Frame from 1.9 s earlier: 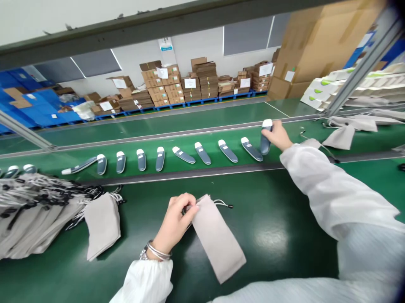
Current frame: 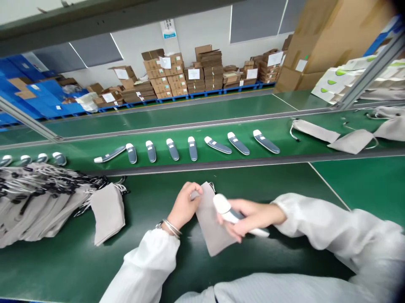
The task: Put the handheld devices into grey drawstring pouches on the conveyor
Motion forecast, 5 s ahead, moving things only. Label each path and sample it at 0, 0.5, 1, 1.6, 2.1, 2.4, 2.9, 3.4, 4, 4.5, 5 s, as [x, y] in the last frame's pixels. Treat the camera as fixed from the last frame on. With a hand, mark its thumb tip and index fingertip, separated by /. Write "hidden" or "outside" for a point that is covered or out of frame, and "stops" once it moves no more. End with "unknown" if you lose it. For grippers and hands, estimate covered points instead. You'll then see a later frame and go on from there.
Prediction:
blue and white handheld device: [237, 217] [234, 232] [212, 168] hidden hidden hidden hidden hidden hidden hidden hidden
blue and white handheld device: [266, 141] [266, 141] [266, 141] [266, 141] [266, 141] [321, 118] [229, 150] [210, 172] hidden hidden hidden
grey drawstring pouch: [213, 221] [206, 217] [219, 224] [214, 211] [398, 87] [401, 108] [401, 108] [401, 108] hidden hidden hidden
grey drawstring pouch: hidden hidden hidden [233, 223] [223, 210] [218, 217] [215, 215] [219, 234] [201, 211] [221, 220] [221, 222]
left hand: [200, 198]/[202, 195] [193, 189]/[193, 192] [207, 197]/[205, 200] [191, 177]/[189, 180] [201, 185]/[201, 187] [202, 186]/[202, 190] [221, 187]/[220, 189] [212, 181]/[208, 181] [179, 175]/[179, 185] [195, 171]/[196, 179] [199, 175]/[205, 181]
right hand: [235, 229]/[224, 217] [217, 220]/[216, 230] [212, 157]/[224, 134] [231, 176]/[233, 172] [321, 112]/[324, 108] [298, 124]/[308, 124] [232, 143]/[237, 119] [208, 166]/[206, 169] [239, 171]/[239, 175] [219, 199]/[215, 193] [224, 183]/[214, 192]

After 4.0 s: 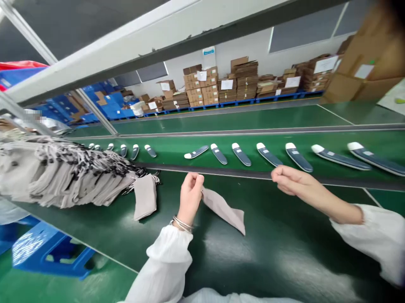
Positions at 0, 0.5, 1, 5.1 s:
grey drawstring pouch: [223, 210] [242, 221] [241, 221] outside
left hand: [207, 174]/[205, 183] [223, 171]/[222, 179] [228, 174]/[232, 182] [350, 148]/[338, 141]
right hand: [267, 180]/[266, 185] [242, 203]/[239, 197] [249, 188]/[238, 195] [358, 137]/[352, 142]

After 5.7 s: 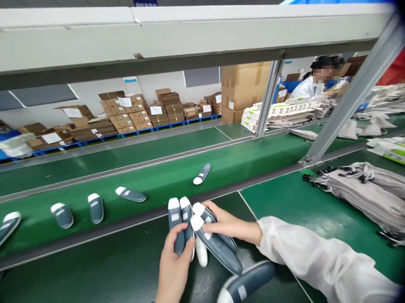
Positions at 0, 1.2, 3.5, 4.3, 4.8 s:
bunch of handheld devices: [201, 234] [195, 247] stops
grey drawstring pouch: hidden hidden outside outside [179, 191]

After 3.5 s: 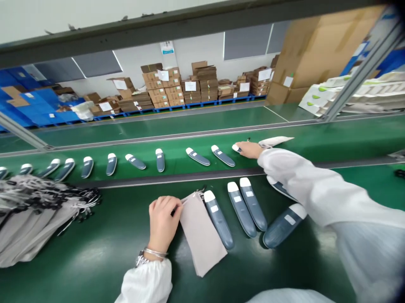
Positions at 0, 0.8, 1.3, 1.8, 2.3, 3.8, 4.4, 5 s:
blue and white handheld device: [223, 156] [223, 156] [223, 156] [212, 153] hidden hidden hidden hidden
blue and white handheld device: [160, 160] [160, 160] [160, 160] [160, 160] [160, 160] [160, 160] [230, 154] [189, 171]
grey drawstring pouch: [202, 234] [191, 221] [333, 138] stops
grey drawstring pouch: hidden [204, 257] [201, 232] [197, 233] [214, 196] [316, 140] stops
grey drawstring pouch: hidden hidden hidden hidden [198, 233] [204, 198] [290, 150] [290, 150]
left hand: [178, 205]/[180, 209] [164, 190]/[160, 189] [180, 205]/[183, 203] [184, 203]/[182, 207] [176, 187]/[174, 185] [172, 188]/[170, 187] [180, 198]/[182, 201] [183, 200]/[182, 205]
right hand: [238, 149]/[237, 144] [223, 165]/[228, 162] [237, 141]/[240, 134] [214, 141]/[219, 132] [226, 160]/[229, 157] [226, 153]/[228, 152] [224, 155]/[229, 147] [184, 166]/[190, 159]

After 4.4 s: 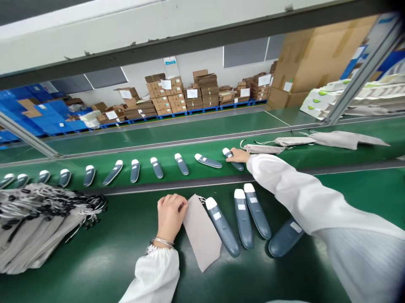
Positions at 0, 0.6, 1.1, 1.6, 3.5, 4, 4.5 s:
blue and white handheld device: [233, 159] [193, 178] hidden hidden hidden hidden hidden
blue and white handheld device: [208, 161] [208, 161] [208, 161] [227, 156] hidden hidden hidden
blue and white handheld device: [182, 164] [182, 164] [182, 164] [182, 164] [182, 164] [232, 162] [231, 181]
grey drawstring pouch: [202, 233] [197, 241] [221, 200] [255, 148] hidden hidden hidden
grey drawstring pouch: hidden hidden [193, 241] [199, 241] [371, 145] stops
bundle of grey pouches: hidden hidden hidden hidden hidden [121, 229] [187, 233]
grey drawstring pouch: hidden hidden hidden hidden hidden [172, 288] [213, 281]
left hand: [185, 203]/[187, 207] [187, 206]/[186, 211] [177, 195]/[180, 194] [183, 212]/[183, 215] unknown
right hand: [227, 160]/[231, 152] [188, 172]/[194, 165] [240, 148]/[243, 147] [224, 158]/[227, 150] [249, 152]/[247, 147] [236, 157]/[239, 152] [228, 156]/[230, 152]

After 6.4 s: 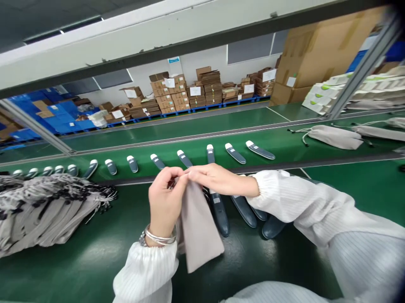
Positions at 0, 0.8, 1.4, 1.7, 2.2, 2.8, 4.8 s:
blue and white handheld device: [260, 151] [260, 151] [224, 140] [190, 155] [190, 158] hidden hidden
grey drawstring pouch: [199, 227] [300, 130] [310, 141] stops
grey drawstring pouch: hidden [189, 218] [189, 215] [189, 216] [190, 225] [221, 154] [328, 110]
grey drawstring pouch: hidden hidden hidden hidden hidden [193, 211] [214, 177]
left hand: [186, 176]/[184, 180] [173, 190]/[175, 193] [174, 189]/[174, 195] [179, 189]/[175, 196] [179, 178]/[176, 185] [178, 161]/[178, 165] [172, 179]/[168, 173]
right hand: [188, 173]/[187, 180] [267, 135]/[268, 133] [225, 124]/[228, 121] [189, 147]/[194, 134] [187, 147]/[185, 148] [245, 130]/[247, 127] [245, 129]/[248, 132]

